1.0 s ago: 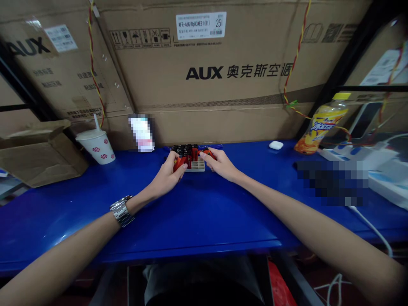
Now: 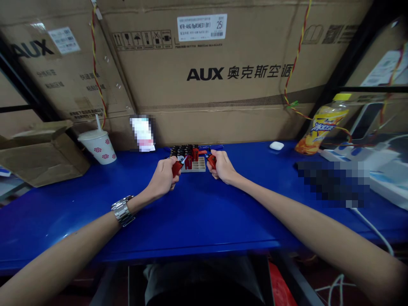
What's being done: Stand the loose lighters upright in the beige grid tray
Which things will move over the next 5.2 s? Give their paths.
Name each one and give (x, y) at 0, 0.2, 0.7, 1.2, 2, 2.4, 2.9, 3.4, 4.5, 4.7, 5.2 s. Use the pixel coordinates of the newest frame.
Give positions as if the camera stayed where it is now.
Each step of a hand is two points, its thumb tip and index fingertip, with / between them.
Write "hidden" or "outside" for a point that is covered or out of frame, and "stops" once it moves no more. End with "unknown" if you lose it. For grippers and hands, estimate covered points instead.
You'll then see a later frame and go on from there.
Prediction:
orange lighter: (177, 168) (177, 168) (178, 167) (181, 165) (182, 166) (182, 166) (181, 165) (184, 165) (185, 166) stops
orange lighter: (212, 161) (211, 160) (209, 161) (208, 159) (198, 158) (197, 175) (198, 181) (197, 180) (197, 154) stops
left hand: (175, 156)/(178, 170) (174, 157)/(177, 170) (176, 151)/(181, 171) (189, 163)/(183, 168) (190, 164)/(184, 169) (190, 165)/(184, 169) (189, 164)/(184, 168) (189, 163)/(183, 168) (191, 165)/(186, 170) stops
right hand: (211, 149)/(211, 165) (210, 150)/(210, 165) (210, 144)/(207, 167) (205, 148)/(202, 153) (200, 156)/(195, 153) (207, 162)/(198, 156) (205, 176)/(197, 180) (205, 177)/(201, 179) (199, 156)/(198, 155) (200, 155)/(198, 149) (200, 157)/(199, 158)

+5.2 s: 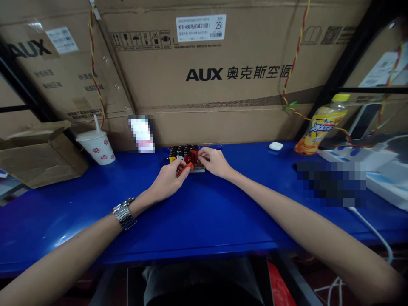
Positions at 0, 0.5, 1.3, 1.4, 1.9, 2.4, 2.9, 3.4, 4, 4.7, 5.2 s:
orange lighter: (187, 167) (188, 164) (195, 159) stops
orange lighter: (202, 153) (202, 153) (202, 153) (202, 153) (203, 152) (202, 153) (207, 158) (212, 158) (215, 147) (217, 154) (211, 150)
left hand: (190, 168)/(188, 171) (189, 169)/(190, 166) (166, 152)/(166, 154) (167, 153)/(167, 154) (169, 154)/(170, 155) stops
right hand: (200, 157)/(199, 159) (193, 163)/(193, 163) (201, 153)/(200, 148) (206, 149)/(203, 148) (210, 153)/(207, 152) (213, 157)/(202, 149) (207, 160)/(208, 157) (216, 160)/(214, 158) (212, 151)/(214, 153) (220, 144)/(218, 157) (209, 143)/(207, 150)

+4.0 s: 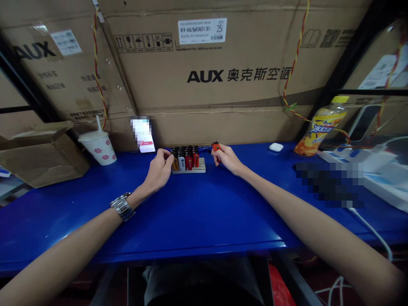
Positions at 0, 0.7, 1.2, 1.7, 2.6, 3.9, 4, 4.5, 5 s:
beige grid tray: (189, 168) (189, 168) (189, 168) (189, 168) (189, 168) (192, 173) (191, 183) (190, 201) (189, 203)
orange lighter: (215, 148) (218, 155) (211, 151) (194, 163) (197, 163) (199, 167) (199, 178) (193, 204) (192, 206)
left hand: (172, 155)/(171, 156) (172, 155)/(171, 157) (172, 155)/(171, 156) (172, 155)/(171, 157) (170, 153)/(171, 156) (181, 173)/(179, 153) (178, 181)/(181, 160) (168, 201)/(182, 174) (167, 203)/(181, 174)
right hand: (213, 152)/(214, 154) (220, 145)/(218, 157) (209, 144)/(208, 151) (197, 158)/(196, 155) (202, 157)/(202, 154) (212, 151)/(210, 146) (209, 151)/(208, 145) (181, 159)/(180, 145) (175, 161)/(171, 156)

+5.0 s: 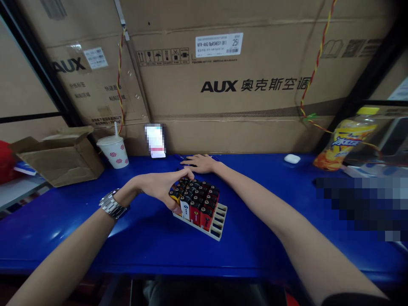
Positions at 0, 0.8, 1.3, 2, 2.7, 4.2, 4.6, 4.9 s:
beige grid tray: (201, 216) (200, 216) (191, 186) (204, 164) stops
orange lighter: (206, 220) (205, 220) (197, 183) (211, 160) stops
blue lighter: hidden hidden hidden hidden (219, 185) (225, 167) stops
blue lighter: hidden hidden hidden (197, 172) (192, 173) (190, 174) stops
left hand: (178, 214)/(192, 183) (177, 213)/(192, 183) (177, 184)/(182, 166) (198, 162)/(198, 147) (192, 176)/(188, 171) (197, 167)/(193, 176) (197, 170)/(188, 181) (197, 176)/(189, 182)
right hand: (185, 168)/(181, 162) (184, 169)/(181, 160) (229, 188)/(221, 169) (216, 206)/(204, 185) (208, 192)/(205, 180) (221, 155)/(223, 172) (225, 155)/(227, 172) (228, 157)/(225, 171)

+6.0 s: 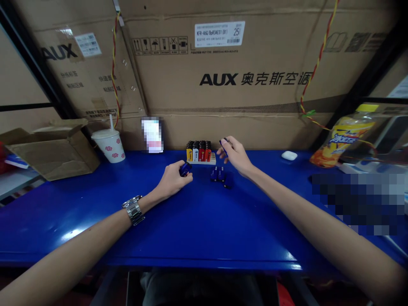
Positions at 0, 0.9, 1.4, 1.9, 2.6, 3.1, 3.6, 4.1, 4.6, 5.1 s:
blue lighter: (224, 144) (215, 146) stops
blue lighter: (185, 169) (185, 169) (186, 169) (221, 143) (213, 149) stops
blue lighter: (221, 175) (221, 175) (221, 175) (221, 175) (221, 175) (219, 174) (217, 174) (219, 159) (230, 162) (230, 162)
blue lighter: (214, 175) (214, 175) (214, 175) (214, 175) (214, 175) (205, 179) (202, 180) (195, 167) (189, 173) (189, 174)
left hand: (192, 175)/(185, 174) (193, 174)/(186, 175) (192, 175)/(188, 174) (196, 175)/(191, 169) (199, 180)/(201, 174) (200, 184)/(205, 185) (196, 183)/(203, 180) (195, 163)/(197, 170) (195, 161)/(189, 176) (190, 163)/(189, 174)
right hand: (220, 140)/(220, 145) (214, 145)/(218, 151) (192, 163)/(193, 164) (225, 140)/(228, 141) (221, 153)/(215, 150) (225, 174)/(215, 176) (225, 177)/(213, 175) (220, 165)/(218, 166) (219, 158)/(231, 171) (221, 163)/(232, 170)

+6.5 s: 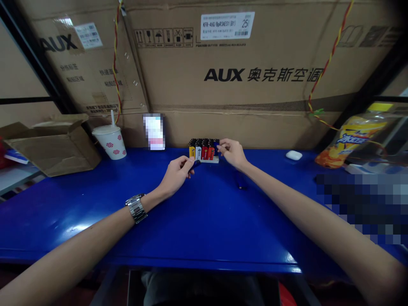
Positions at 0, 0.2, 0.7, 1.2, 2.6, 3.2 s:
blue lighter: (194, 165) (196, 164) (203, 164) (219, 152) stops
blue lighter: (241, 181) (241, 181) (241, 181) (241, 181) (226, 158) (241, 158)
left hand: (195, 158)/(194, 168) (197, 162)/(195, 165) (202, 168)/(197, 161) stops
right hand: (217, 146)/(217, 147) (219, 148)/(219, 152) (206, 159)/(207, 160) (222, 146)/(223, 145) (223, 159)/(222, 164) (242, 148)/(239, 161)

